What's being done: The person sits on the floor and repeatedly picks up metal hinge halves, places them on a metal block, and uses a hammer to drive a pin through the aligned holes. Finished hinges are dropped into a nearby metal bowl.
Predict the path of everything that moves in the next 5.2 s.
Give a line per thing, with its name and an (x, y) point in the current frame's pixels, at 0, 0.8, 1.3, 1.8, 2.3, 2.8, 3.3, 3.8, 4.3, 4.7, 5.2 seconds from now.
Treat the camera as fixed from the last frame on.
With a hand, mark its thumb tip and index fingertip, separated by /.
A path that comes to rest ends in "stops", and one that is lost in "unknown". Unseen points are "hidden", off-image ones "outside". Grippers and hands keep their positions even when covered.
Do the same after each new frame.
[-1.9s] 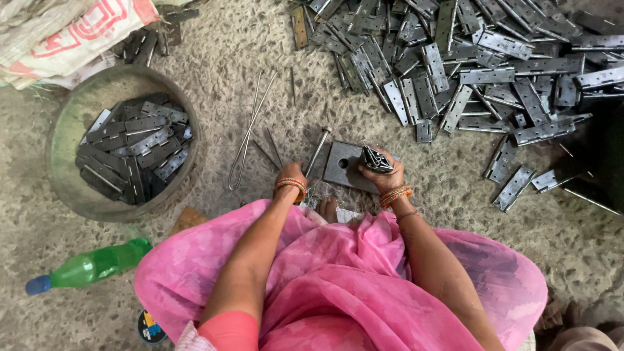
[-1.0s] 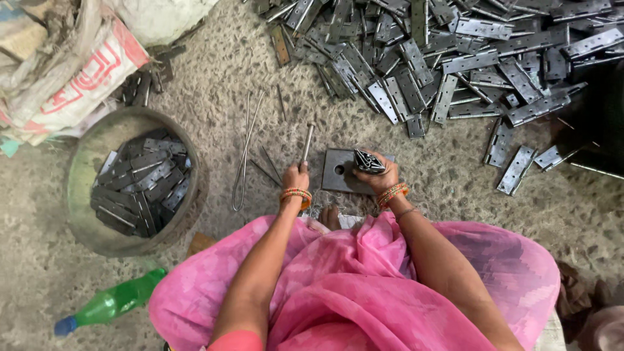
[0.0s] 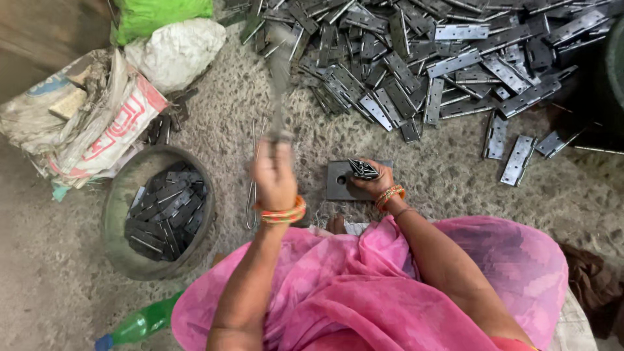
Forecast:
large steel bolt hammer: (280, 88) (277, 102) (357, 173) (103, 234) (327, 131) (368, 178) (299, 148) (325, 150) (333, 150) (316, 130) (347, 162)
left hand: (283, 143)/(288, 143) (279, 160)/(292, 158) (346, 196)/(337, 197) (222, 204)/(229, 182) (322, 168)/(320, 172) (355, 197)/(344, 195) (301, 174)/(298, 184) (321, 176)/(315, 183) (327, 178)/(320, 180) (306, 167)/(303, 164) (335, 182)/(326, 189)

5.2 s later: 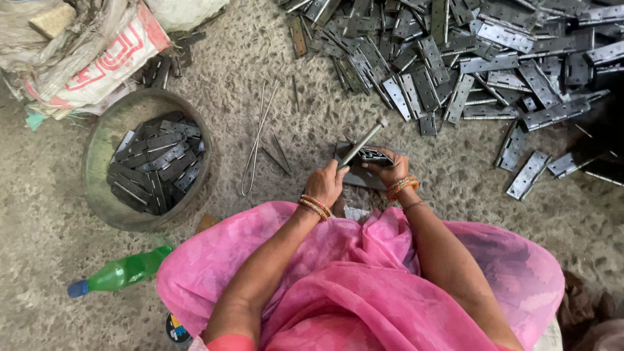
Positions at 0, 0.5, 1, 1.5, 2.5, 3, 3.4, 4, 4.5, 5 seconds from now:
large steel bolt hammer: (360, 145) (361, 153) (312, 135) (323, 147) stops
stack of metal hinges: (374, 157) (374, 158) (371, 151) (368, 151) (385, 151) (378, 157) (354, 149) (145, 156) hidden hidden
left hand: (347, 165)/(336, 170) (349, 171)/(338, 173) (311, 147)/(305, 154) (357, 160)/(343, 123) (377, 167)/(376, 143) (384, 168)/(365, 164) (358, 161)/(347, 163) (172, 140)/(186, 143) (228, 131)/(228, 128) (294, 150)/(298, 152)
right hand: (363, 166)/(367, 150) (363, 165)/(367, 150) (366, 164)/(373, 152) (365, 161)/(372, 149) (376, 160)/(386, 150) (381, 161)/(392, 166) (358, 157)/(361, 156) (164, 137)/(170, 121) (338, 168)/(338, 157) (363, 230)/(359, 217)

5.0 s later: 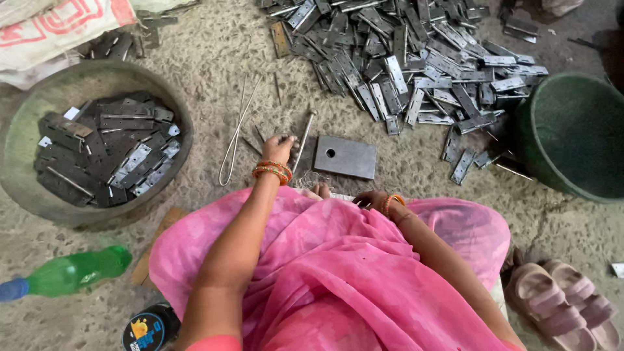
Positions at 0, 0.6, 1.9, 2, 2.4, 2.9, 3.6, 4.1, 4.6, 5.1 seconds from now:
single steel hinge: (462, 166) (462, 166) (462, 166) (462, 166) (462, 161) (460, 142) (367, 157) (355, 86) (348, 149) (384, 148)
left hand: (296, 131)/(299, 135) (312, 143)/(312, 145) (301, 163)/(299, 161) (300, 162)/(297, 159) (300, 160)/(298, 159) (331, 157)/(329, 145) (365, 167)/(364, 157) (364, 105)/(356, 98) (354, 161)/(344, 155) (387, 154)/(383, 146)
right hand: (354, 209)/(347, 199) (368, 224)/(361, 219) (451, 173)/(461, 176) (449, 174)/(458, 177) (449, 166)/(458, 174) (469, 137)/(472, 146) (405, 138)/(385, 152) (411, 129)/(395, 136) (375, 152)/(371, 154) (392, 137)/(386, 139)

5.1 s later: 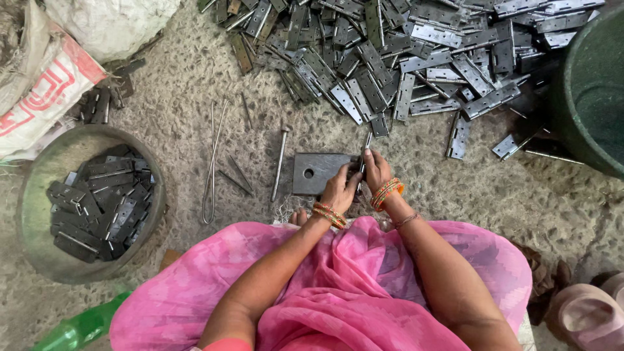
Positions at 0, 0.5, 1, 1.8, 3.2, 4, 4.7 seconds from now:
large steel bolt hammer: (279, 164) (279, 164) (279, 164) (267, 152) (282, 130) (285, 148) (225, 123)
single steel hinge: (364, 161) (350, 165) (352, 135) (314, 146) (314, 150) (313, 155) (328, 165)
left hand: (359, 174)/(355, 164) (355, 177)/(348, 173) (316, 163)/(307, 158) (280, 176)/(273, 170) (291, 155)/(288, 134) (287, 168)/(286, 161) (267, 142)/(260, 134)
right hand: (368, 149)/(366, 148) (363, 155)/(356, 162) (350, 150)/(360, 132) (325, 157)/(317, 138) (319, 149)/(316, 141) (316, 154)/(314, 145) (331, 165)/(335, 160)

